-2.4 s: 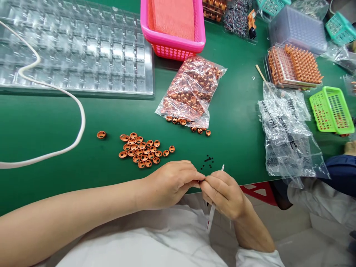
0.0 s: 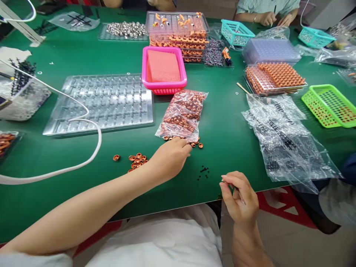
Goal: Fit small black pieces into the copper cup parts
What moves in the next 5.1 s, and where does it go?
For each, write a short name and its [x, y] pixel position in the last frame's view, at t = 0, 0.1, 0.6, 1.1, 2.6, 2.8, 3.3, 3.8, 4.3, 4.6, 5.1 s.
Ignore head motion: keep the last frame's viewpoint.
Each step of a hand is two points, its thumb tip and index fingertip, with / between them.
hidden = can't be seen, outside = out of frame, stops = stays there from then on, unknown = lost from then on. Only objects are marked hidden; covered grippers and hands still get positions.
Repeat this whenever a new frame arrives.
metal tweezers: [238, 193] [239, 195] [246, 190] [225, 171] [234, 180] [234, 180] [233, 181] [232, 183] [232, 185] [236, 187] [228, 192]
copper cup part: [193, 145] hidden hidden hidden [190, 165] [191, 165] [191, 163] [189, 164] [189, 165] [193, 170] [194, 174]
left hand: [186, 154]/[186, 155] [189, 148]/[190, 149] [193, 147]/[190, 148] [188, 155]/[189, 157] [189, 167]/[191, 169] [190, 167]/[192, 168] [189, 166]/[191, 167] [188, 165]/[191, 164] [188, 166]/[191, 166] [191, 172]/[194, 172] [191, 177]/[195, 176]
right hand: [223, 185]/[222, 181] [224, 186]/[224, 181] [246, 191]/[229, 179] [221, 173]/[221, 168] [221, 176]/[222, 173] [221, 176]/[221, 173] [220, 176]/[221, 173] [218, 177]/[220, 174] [218, 178]/[220, 175] [221, 180]/[224, 178] [214, 186]/[217, 184]

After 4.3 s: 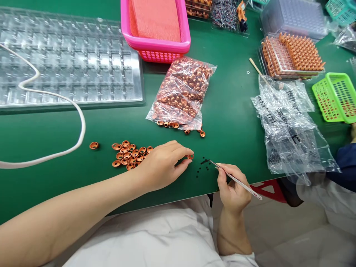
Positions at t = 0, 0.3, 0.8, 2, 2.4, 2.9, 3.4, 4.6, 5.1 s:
metal tweezers: [235, 179] [241, 184] [236, 192] [227, 191] [225, 195] [223, 194] [221, 196] [233, 199] [225, 196]
copper cup part: [190, 157] [194, 163] [195, 167] [192, 167] [192, 168] [194, 166] stops
left hand: [188, 158]/[192, 157] [191, 166]/[195, 165] [192, 171]/[195, 170] [195, 174]/[189, 169] [194, 174]/[190, 170] [194, 171]/[198, 168] stops
right hand: [219, 171]/[223, 169] [224, 174]/[229, 174] [217, 182]/[224, 183] [209, 182]/[214, 181] [206, 183]/[209, 183] [205, 183]/[207, 181] [204, 183]/[203, 182] [214, 186]/[217, 185] [207, 183]/[207, 181]

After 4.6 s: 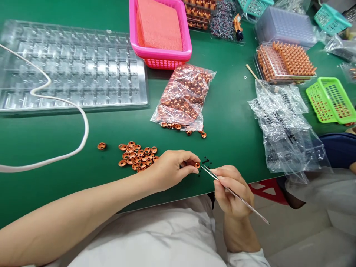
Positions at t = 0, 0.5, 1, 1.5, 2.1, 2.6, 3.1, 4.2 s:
metal tweezers: [234, 194] [226, 192] [226, 191] [226, 192] [243, 197] [244, 196] [234, 186] [230, 195]
right hand: [216, 183]/[219, 181] [209, 181]/[210, 178] [210, 180]/[209, 178] [209, 181]/[208, 179] [232, 188]/[221, 178] [235, 194]/[222, 175] [217, 184]/[221, 179] [213, 184]/[213, 182]

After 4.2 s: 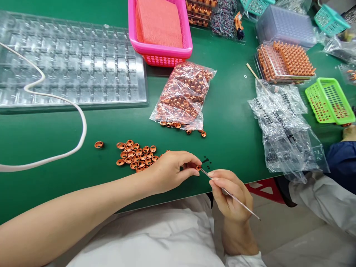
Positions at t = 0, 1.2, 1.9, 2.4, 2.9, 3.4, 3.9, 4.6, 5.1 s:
metal tweezers: [230, 194] [238, 206] [222, 204] [221, 208] [220, 208] [221, 205] [219, 208] [222, 208] [244, 211]
copper cup part: [198, 168] [202, 174] [203, 182] [204, 185] [205, 185] [204, 183] [204, 186] [204, 184] [201, 179]
left hand: [198, 171]/[201, 168] [201, 177]/[205, 173] [205, 186]/[209, 185] [206, 187]/[210, 190] [206, 187]/[209, 189] [203, 185]/[207, 185] [201, 185]/[208, 188] [203, 186]/[208, 187] [201, 183]/[202, 181]
right hand: [213, 184]/[213, 182] [224, 187]/[219, 181] [211, 193]/[202, 190] [214, 199]/[202, 194] [210, 196]/[201, 194] [214, 195]/[204, 192] [212, 197]/[203, 195] [217, 199]/[206, 191] [228, 190]/[222, 180]

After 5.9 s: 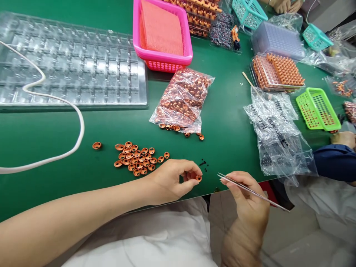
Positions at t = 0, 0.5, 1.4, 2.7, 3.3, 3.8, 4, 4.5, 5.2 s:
metal tweezers: [252, 192] [235, 198] [235, 199] [232, 204] [232, 205] [241, 214] [223, 212] [216, 213] [215, 214]
copper cup part: [199, 178] [198, 179] [198, 178] [198, 177] [198, 178] [200, 180] [201, 183] [202, 188] [201, 188]
left hand: [197, 180]/[200, 180] [196, 182]/[200, 182] [197, 181]/[200, 180] [197, 180]/[200, 179] [197, 180]/[200, 180] [199, 182]/[203, 181] [200, 184]/[204, 183] [198, 188]/[203, 191] [199, 188]/[203, 191]
right hand: [229, 183]/[231, 180] [213, 192]/[214, 188] [212, 189]/[213, 188] [210, 191]/[211, 189] [209, 192]/[212, 190] [225, 190]/[217, 187] [207, 193]/[204, 189] [212, 200]/[199, 195] [214, 204]/[200, 195]

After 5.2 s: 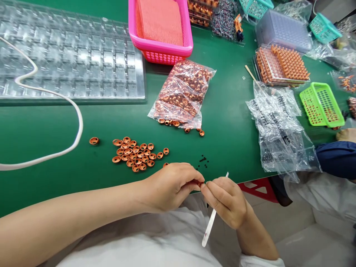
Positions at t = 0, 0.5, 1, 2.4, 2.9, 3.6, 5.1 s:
metal tweezers: [215, 210] [214, 208] [214, 208] [231, 194] [235, 189] [253, 187] [231, 170]
copper cup part: [202, 133] [202, 133] [202, 133] [202, 133] [198, 146] [192, 165] [189, 160]
left hand: [199, 184]/[204, 187] [198, 182]/[203, 186] [199, 182]/[203, 184] [178, 163]/[182, 167] [188, 139]/[196, 140] [191, 162]/[193, 163] [188, 163]/[192, 162]
right hand: [214, 201]/[199, 191] [207, 193]/[199, 192] [214, 198]/[199, 192] [213, 173]/[217, 175] [223, 174]/[223, 178] [247, 178]/[234, 174] [219, 165]/[219, 163]

